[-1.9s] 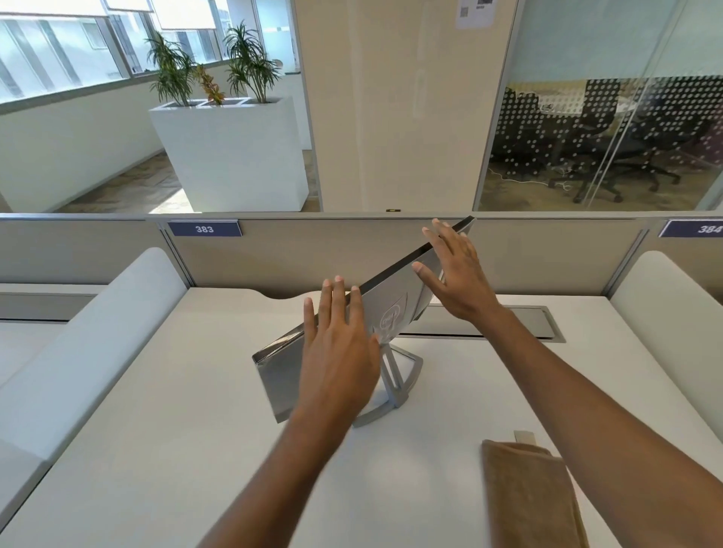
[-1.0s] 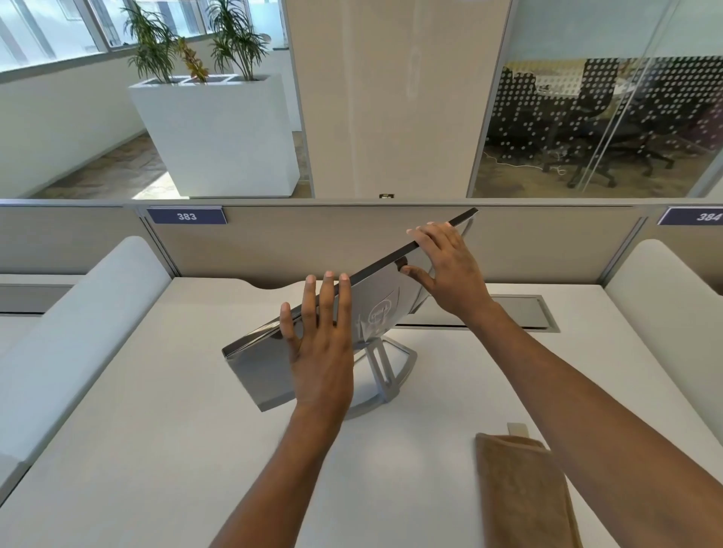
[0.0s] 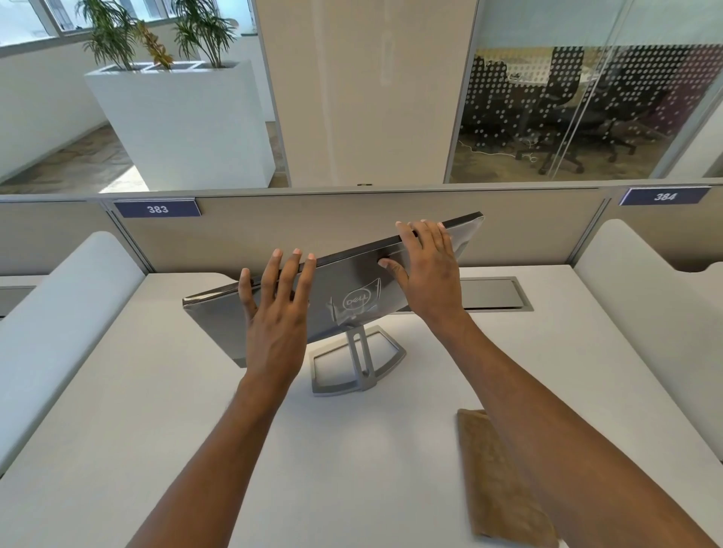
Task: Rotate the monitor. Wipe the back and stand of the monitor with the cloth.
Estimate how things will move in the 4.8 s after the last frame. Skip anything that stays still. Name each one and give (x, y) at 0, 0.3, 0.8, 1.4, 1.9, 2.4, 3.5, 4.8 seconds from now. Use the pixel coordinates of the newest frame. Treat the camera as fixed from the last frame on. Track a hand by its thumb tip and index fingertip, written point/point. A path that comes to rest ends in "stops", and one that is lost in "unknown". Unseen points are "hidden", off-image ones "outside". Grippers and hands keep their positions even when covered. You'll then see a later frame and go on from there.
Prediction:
folded brown cloth: (500, 479) (500, 479) (500, 479) (500, 479) (455, 407) (391, 341) (395, 319) (400, 323)
left hand: (284, 307)/(300, 254) (287, 299)/(298, 252) (304, 352)/(305, 307) (323, 456)/(311, 423) stops
right hand: (383, 257)/(404, 225) (383, 260)/(406, 228) (421, 310)/(431, 275) (462, 443)/(481, 413) (445, 426)/(453, 398) (389, 374)/(392, 363) (391, 352)/(390, 331) (397, 365)/(395, 337)

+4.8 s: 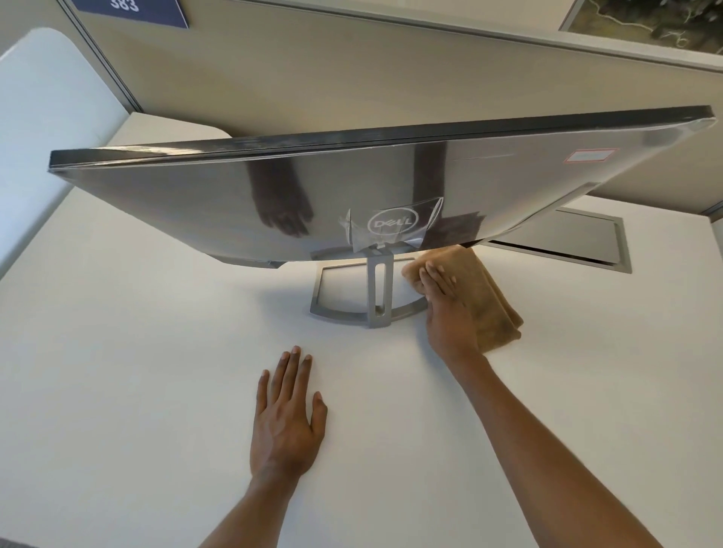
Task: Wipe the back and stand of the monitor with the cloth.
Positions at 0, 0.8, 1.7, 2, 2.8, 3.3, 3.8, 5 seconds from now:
folded brown cloth: (469, 298) (445, 331) (383, 307) (388, 320) (314, 333) (321, 345) (328, 339) (346, 355)
left hand: (313, 395)/(302, 358) (313, 395)/(303, 359) (314, 395)/(303, 357) (314, 395)/(302, 358) (271, 393)/(275, 355) (252, 390)/(251, 355) stops
right hand: (425, 305)/(432, 270) (418, 332)/(425, 297) (375, 330)/(380, 294) (370, 336)/(379, 298) (296, 318)/(308, 277) (297, 334)/(307, 294) (304, 344)/(308, 302) (327, 368)/(322, 324)

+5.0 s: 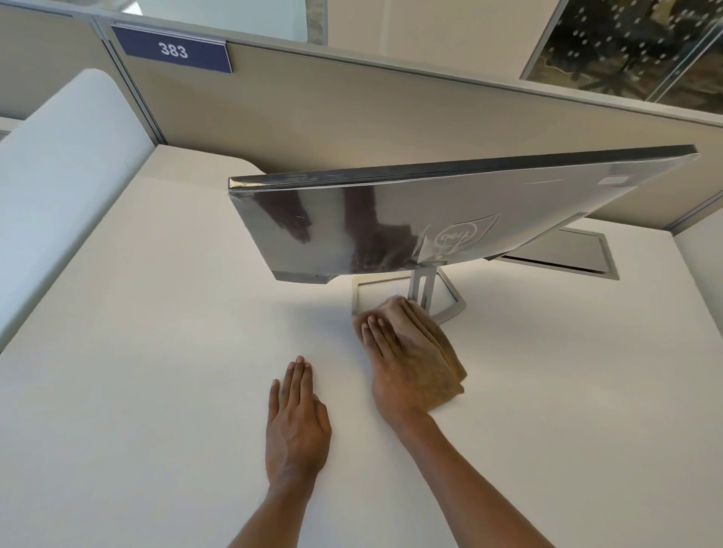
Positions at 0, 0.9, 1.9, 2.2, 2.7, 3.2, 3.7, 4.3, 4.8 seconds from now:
folded brown cloth: (415, 355) (476, 368) (555, 213) (644, 196) (608, 210) (610, 227) (540, 253) (628, 219) (503, 258)
left hand: (308, 400)/(303, 367) (362, 349)/(365, 305) (468, 188)/(482, 140) (463, 189)/(480, 139) (454, 193)/(481, 137) (452, 197)/(480, 137) (449, 199)/(481, 138) (448, 201)/(479, 140) (443, 202)/(480, 139)
right hand: (374, 374)/(370, 333) (497, 351)/(496, 335) (483, 208)/(547, 174) (586, 189)/(654, 165) (549, 201)/(592, 185) (594, 207)/(617, 208) (635, 229)/(570, 222) (664, 208)/(633, 206) (597, 245)/(542, 234)

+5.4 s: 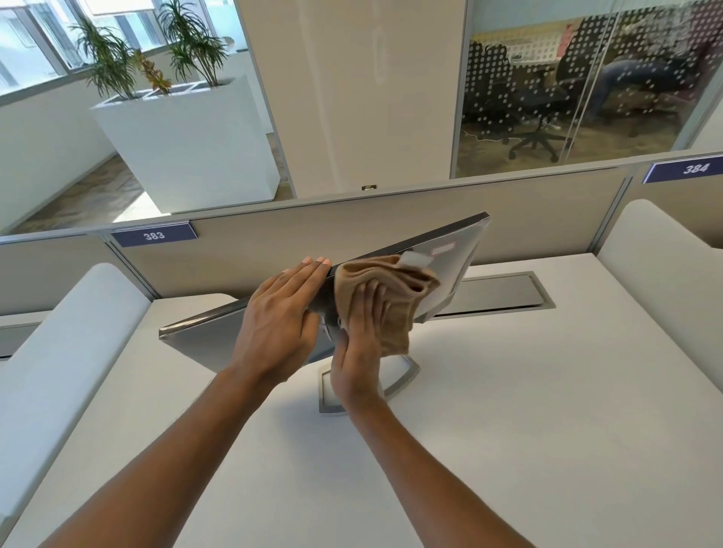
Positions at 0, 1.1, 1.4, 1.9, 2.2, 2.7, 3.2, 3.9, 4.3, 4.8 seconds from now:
folded brown cloth: (384, 299) (387, 300) (426, 267) (386, 270) (419, 271) (309, 329) (313, 324) (266, 397) (289, 375) (258, 395)
left hand: (305, 306)/(322, 261) (307, 308)/(322, 261) (307, 310)/(322, 262) (313, 305)/(321, 258) (272, 320)/(275, 276) (220, 303)/(241, 286) (206, 286)/(246, 294) (215, 339)/(236, 295) (186, 359)/(197, 311) (176, 367)/(199, 316)
right hand: (338, 319)/(362, 286) (353, 318)/(363, 286) (399, 281)/(414, 247) (360, 288)/(354, 249) (390, 303)/(407, 258) (268, 356)/(260, 323) (290, 350)/(275, 321) (251, 412)/(255, 386) (280, 390)/(296, 361) (269, 367)/(266, 355)

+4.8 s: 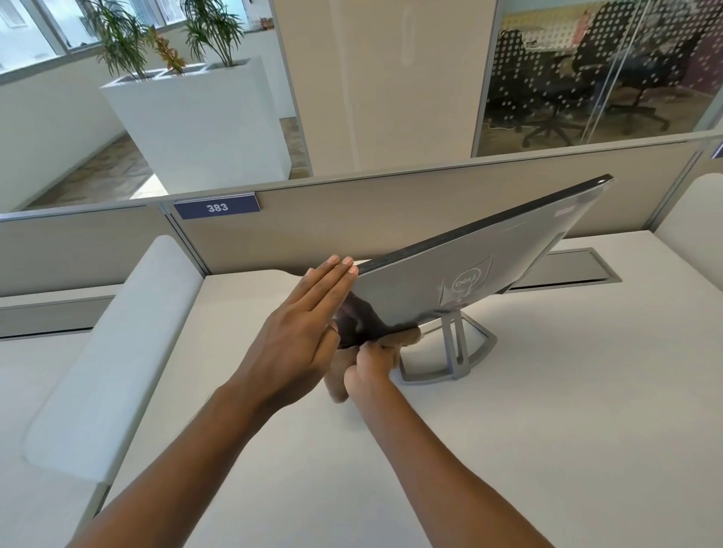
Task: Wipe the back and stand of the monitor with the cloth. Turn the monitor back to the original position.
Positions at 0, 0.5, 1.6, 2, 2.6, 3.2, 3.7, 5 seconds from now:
folded brown cloth: (359, 359) (383, 323) (459, 263) (568, 234) (533, 371) (629, 461) (624, 467) (636, 469)
left hand: (325, 319)/(348, 267) (323, 317)/(349, 267) (315, 321)/(348, 266) (310, 321)/(347, 265) (329, 323)/(356, 271) (349, 324)/(350, 267) (397, 376)/(403, 314) (443, 395)/(431, 361)
right hand: (371, 331)/(362, 320) (417, 295)/(417, 290) (416, 293)/(447, 256) (526, 250)/(563, 221) (555, 337)/(546, 345) (597, 461)/(578, 434) (601, 466)/(583, 427) (492, 365)/(494, 340)

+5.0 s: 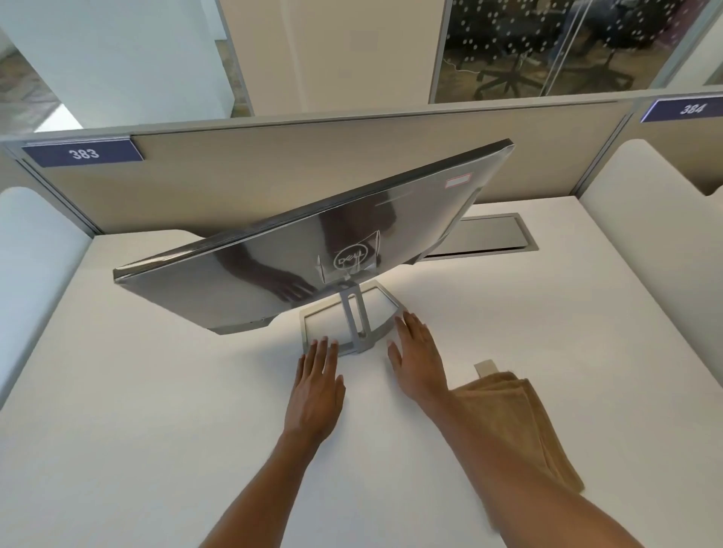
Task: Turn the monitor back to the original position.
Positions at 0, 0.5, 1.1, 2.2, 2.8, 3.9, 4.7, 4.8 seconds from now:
gray Dell monitor: (342, 246) (342, 247) (342, 251) (337, 260) (336, 269) (342, 280) (352, 289) (352, 289)
left hand: (338, 373)/(328, 337) (327, 356)/(330, 331) (327, 358)/(332, 336) (338, 371)/(336, 343) (351, 378)/(341, 346) (389, 362)/(360, 351) (466, 432)/(466, 392) (484, 447)/(493, 416)
right hand: (391, 340)/(398, 314) (377, 323)/(395, 302) (376, 323)/(394, 299) (376, 317)/(382, 290) (375, 312)/(372, 286) (371, 303)/(355, 284) (423, 328)/(425, 299) (453, 324)/(458, 297)

